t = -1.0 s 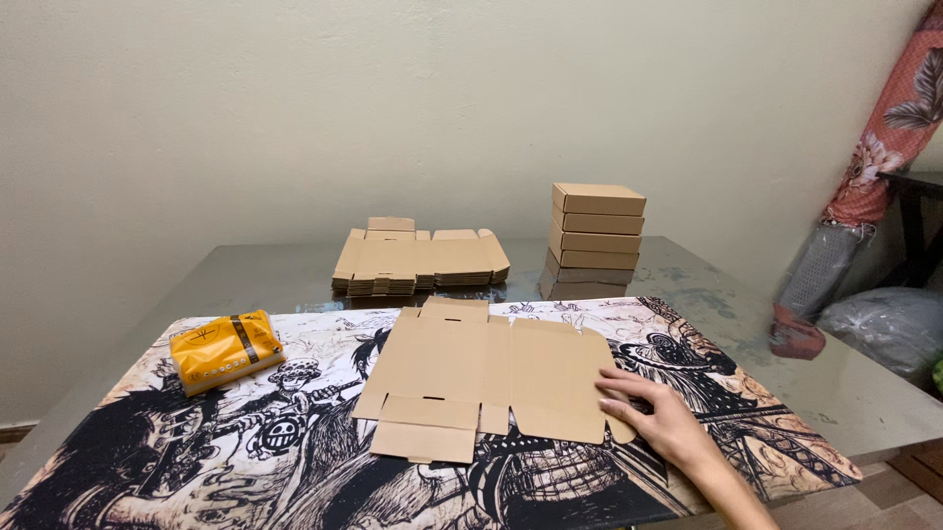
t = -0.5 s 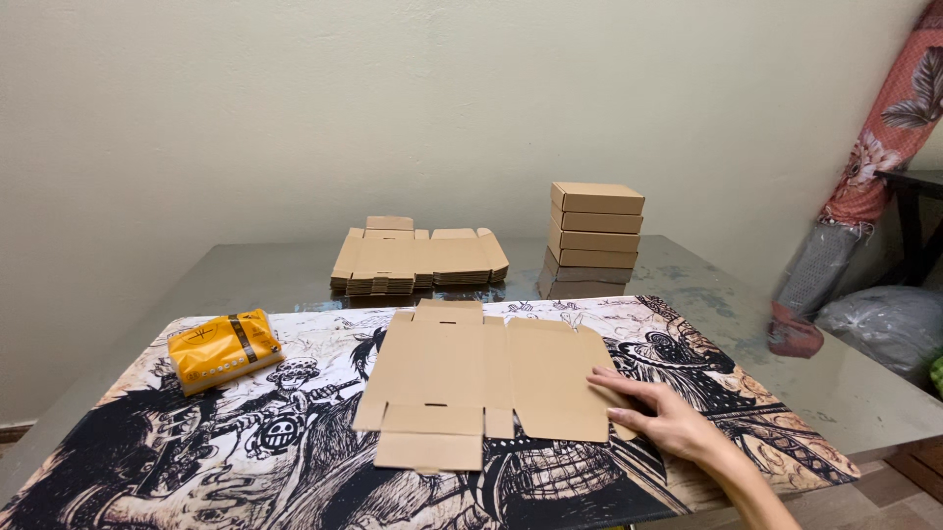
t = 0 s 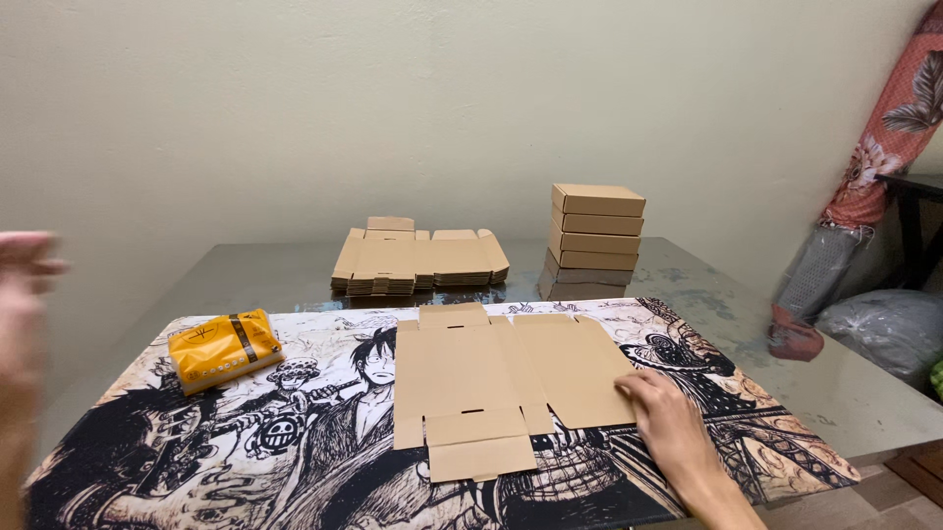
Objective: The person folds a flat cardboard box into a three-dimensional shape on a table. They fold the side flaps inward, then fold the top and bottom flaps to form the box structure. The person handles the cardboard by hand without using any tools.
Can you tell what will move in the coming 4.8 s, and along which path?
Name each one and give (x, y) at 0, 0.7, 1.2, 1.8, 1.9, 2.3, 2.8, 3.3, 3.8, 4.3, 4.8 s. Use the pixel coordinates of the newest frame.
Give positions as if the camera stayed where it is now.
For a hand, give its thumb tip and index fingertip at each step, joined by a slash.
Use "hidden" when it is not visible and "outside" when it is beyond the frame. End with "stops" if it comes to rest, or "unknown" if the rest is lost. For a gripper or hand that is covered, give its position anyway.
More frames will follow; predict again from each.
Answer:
flat unfolded brown cardboard box: (501, 375) (501, 374) (503, 374) (520, 372) (523, 372) (529, 369) (497, 367) (475, 379) (463, 387) stops
left hand: (67, 262)/(92, 244) (341, 375)/(369, 357) (360, 383)/(379, 372) (477, 449)/(476, 395) (478, 454)/(478, 395) (487, 458)/(493, 416) (520, 492)/(531, 440) (468, 441)/(471, 433) (393, 410)/(409, 361) (413, 406)/(413, 368) (420, 405)/(417, 376)
right hand: (625, 406)/(617, 388) (597, 412)/(597, 404) (571, 418)/(567, 395) (556, 431)/(545, 406) (553, 429)/(543, 411) (540, 436)/(532, 415) (538, 446)/(529, 410) (563, 416)/(558, 405) (561, 423)/(549, 400) (566, 412)/(555, 396) (567, 413)/(556, 395)

